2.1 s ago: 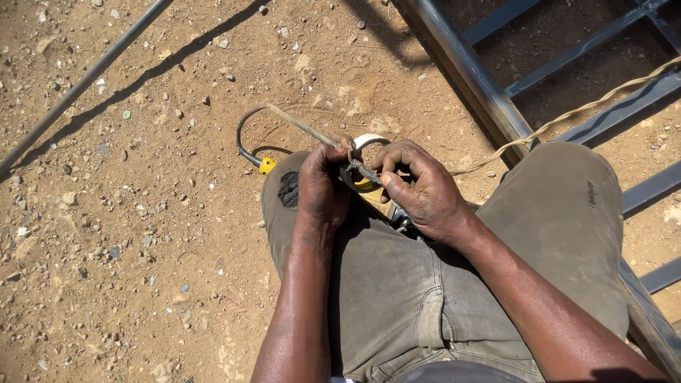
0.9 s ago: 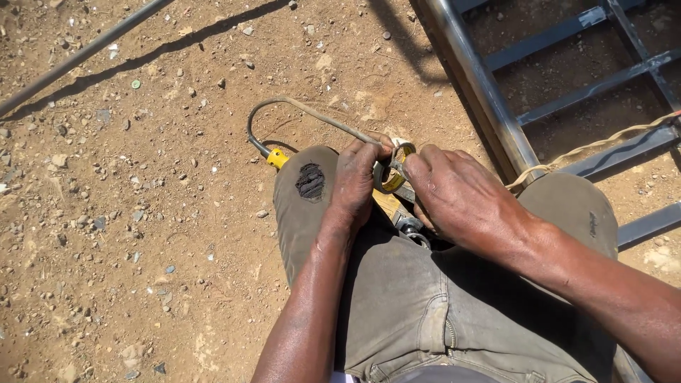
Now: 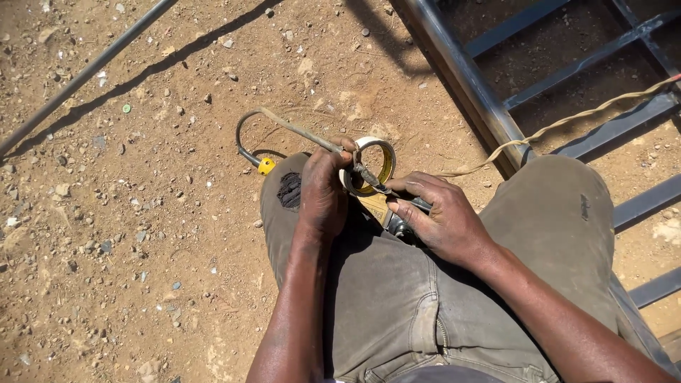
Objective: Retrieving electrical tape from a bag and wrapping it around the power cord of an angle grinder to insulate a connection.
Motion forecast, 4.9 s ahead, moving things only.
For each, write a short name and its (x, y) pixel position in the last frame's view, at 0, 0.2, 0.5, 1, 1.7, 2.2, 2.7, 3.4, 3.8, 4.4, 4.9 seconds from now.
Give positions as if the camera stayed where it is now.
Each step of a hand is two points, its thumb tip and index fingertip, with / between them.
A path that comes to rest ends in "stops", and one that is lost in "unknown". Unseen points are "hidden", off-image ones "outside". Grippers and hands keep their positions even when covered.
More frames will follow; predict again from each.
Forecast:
roll of white tape with yellow core: (368, 166) (359, 187) (376, 224) (381, 199) (388, 214) (392, 224) (394, 230) (402, 243) (399, 238) (398, 233) (407, 226)
angle grinder's gray power cord: (317, 139) (328, 138) (343, 140) (347, 144) (336, 160) (348, 149) (348, 143) (340, 146) (342, 146) (349, 149) (351, 151)
left hand: (348, 155)/(352, 147) (349, 149)/(353, 155) (384, 191)/(377, 172) (394, 190)/(395, 180) (407, 197)/(408, 195) (369, 176)/(386, 181) (393, 187)/(389, 172) (400, 194)/(394, 196) (391, 195)/(393, 209) (386, 192)/(388, 210) (385, 191)/(388, 197)
right hand: (391, 201)/(385, 184) (399, 193)/(396, 184) (401, 190)/(397, 183) (404, 189)/(400, 182) (408, 187)/(402, 176) (401, 189)/(397, 179) (409, 187)/(400, 183) (403, 195)/(391, 181) (401, 196)/(395, 193) (404, 196)/(394, 194) (411, 194)/(398, 194)

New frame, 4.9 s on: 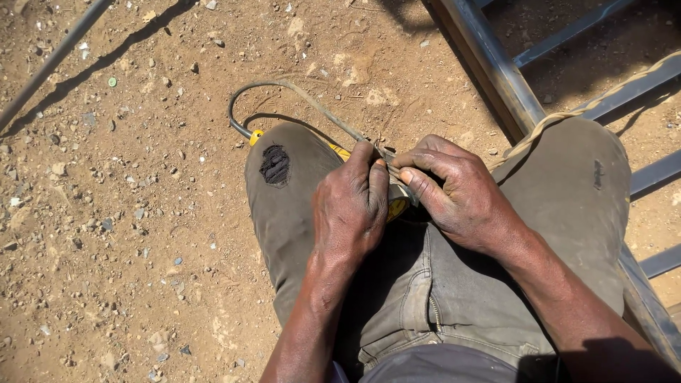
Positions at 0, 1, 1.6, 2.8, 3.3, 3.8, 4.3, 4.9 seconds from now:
roll of white tape with yellow core: (399, 201) (383, 211) (391, 218) (386, 207) (386, 211) (385, 209) (379, 196) (373, 178)
angle grinder's gray power cord: (336, 120) (328, 125) (333, 118) (327, 111) (325, 112) (319, 117) (324, 116) (320, 111)
left hand: (374, 164)/(379, 170) (369, 166)/(372, 179) (385, 169)/(383, 175) (378, 167)/(378, 171) (378, 168)/(375, 167) (371, 161)/(382, 159) (358, 152)/(366, 158) (364, 123)/(367, 132)
right hand: (403, 167)/(389, 167) (395, 176)/(385, 171) (392, 173)/(389, 168) (390, 163)/(393, 167) (395, 163)/(393, 170) (399, 165)/(397, 170) (397, 161)/(397, 162) (386, 128)/(380, 133)

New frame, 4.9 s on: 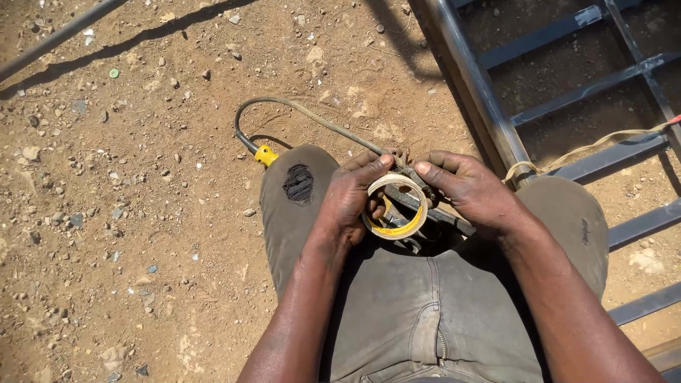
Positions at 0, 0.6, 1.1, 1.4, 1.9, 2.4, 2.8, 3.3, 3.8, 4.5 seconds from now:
roll of white tape with yellow core: (395, 206) (397, 197) (403, 197) (382, 193) (379, 203) (371, 200) (368, 190) (361, 196) (348, 121) (356, 152)
angle grinder's gray power cord: (353, 137) (352, 126) (362, 125) (365, 125) (355, 131) (343, 133) (340, 131) (344, 130) (365, 153) (379, 173)
left hand: (394, 155)/(394, 163) (388, 148)/(393, 149) (393, 153)/(390, 149) (381, 170)/(389, 157) (385, 189)/(391, 169) (362, 206)/(357, 198) (345, 189)/(348, 188) (357, 210)/(349, 184) (360, 135)/(365, 97) (348, 181)/(371, 137)
right hand: (415, 162)/(405, 166) (401, 157)/(410, 147) (401, 155)/(400, 159) (408, 153)/(406, 155) (395, 190)/(388, 167) (374, 197)/(376, 171) (363, 191)/(371, 168) (373, 181)/(376, 166) (385, 174)/(380, 177) (403, 179)/(403, 175)

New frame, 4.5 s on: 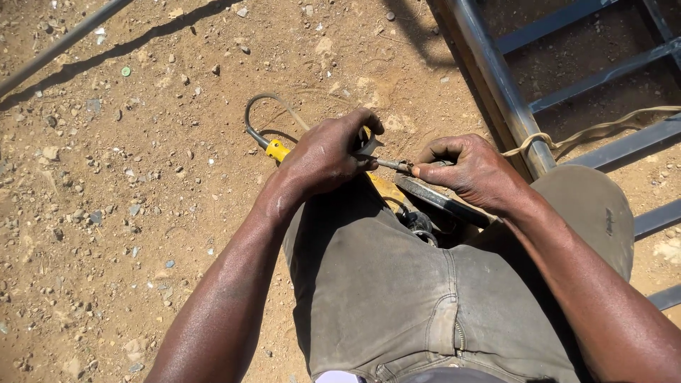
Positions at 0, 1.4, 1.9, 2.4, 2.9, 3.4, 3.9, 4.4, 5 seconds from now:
roll of white tape with yellow core: (366, 144) (405, 159) (399, 158) (393, 157) (388, 157) (385, 160) hidden hidden (384, 144)
angle grinder's gray power cord: (389, 164) (356, 167) (368, 170) (371, 170) (365, 171) (363, 174) (364, 175) (364, 179) (375, 165)
left hand: (358, 173)/(381, 128) (392, 150)/(395, 148) (412, 150)/(410, 149) (409, 155)/(411, 151) (407, 148)/(413, 143) (412, 153)/(417, 148) (394, 167)/(404, 153) (394, 167)/(401, 163) (360, 130)/(356, 116)
right hand: (414, 170)/(414, 166) (415, 171)/(406, 170) (420, 166)/(415, 173) (420, 165)/(423, 172) (415, 174)/(422, 175) (406, 181)/(417, 177) (403, 188)/(417, 181) (402, 190)/(412, 184) (406, 165)/(395, 144)

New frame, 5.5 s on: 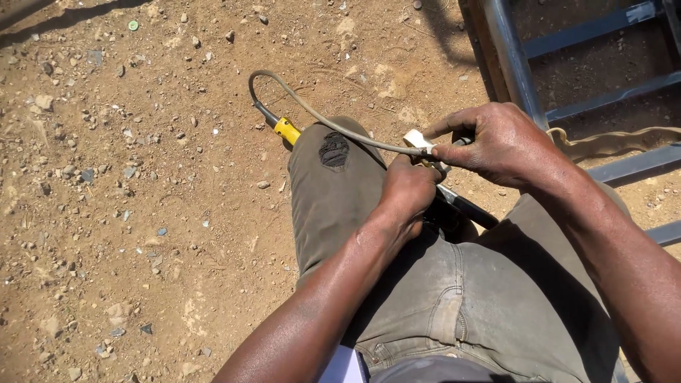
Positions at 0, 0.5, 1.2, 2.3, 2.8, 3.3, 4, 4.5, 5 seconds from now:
roll of white tape with yellow core: (424, 149) (428, 190) (433, 220) (395, 195) (391, 195) (390, 207) (417, 197) (403, 151) (437, 121)
angle grinder's gray power cord: (367, 141) (376, 141) (377, 146) (337, 130) (336, 122) (337, 132) (334, 127) (321, 113) (336, 121)
left hand: (445, 170)/(436, 160) (425, 202)/(426, 207) (433, 187)/(410, 171) (412, 155)/(402, 166) (411, 158)/(403, 168) (421, 170)/(402, 182) (399, 193)/(426, 162) (428, 133)/(421, 116) (431, 122)/(426, 126)
right hand: (435, 151)/(428, 135) (436, 148)/(442, 134) (438, 147)/(445, 141) (425, 160)/(426, 153) (415, 177)/(420, 152) (416, 174)/(417, 160) (424, 177)/(429, 163) (423, 174)/(430, 165) (430, 177)/(437, 163)

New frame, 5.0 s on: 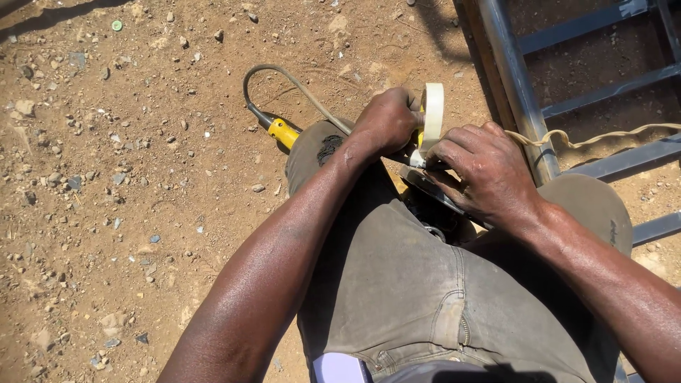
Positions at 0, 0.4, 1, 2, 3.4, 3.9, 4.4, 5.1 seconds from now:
roll of white tape with yellow core: (431, 115) (439, 118) (441, 128) (434, 149) hidden (416, 170) (433, 150) hidden
angle grinder's gray power cord: (330, 117) (333, 117) (338, 119) (370, 91) (358, 101) (353, 80) (377, 94) (374, 94)
left hand: (425, 116)/(420, 120) (422, 129)/(412, 132) (420, 146)/(417, 145) (434, 141)/(425, 137) (495, 96)/(495, 100) (458, 80)/(451, 80) (443, 152)/(425, 128) (428, 148)/(427, 128)
right hand: (426, 171)/(432, 158) (425, 169)/(425, 156) (419, 168)/(428, 160) (447, 111)/(445, 96) (436, 144)/(455, 153) (442, 140)/(450, 130) (429, 129)/(447, 113) (439, 117)/(440, 111)

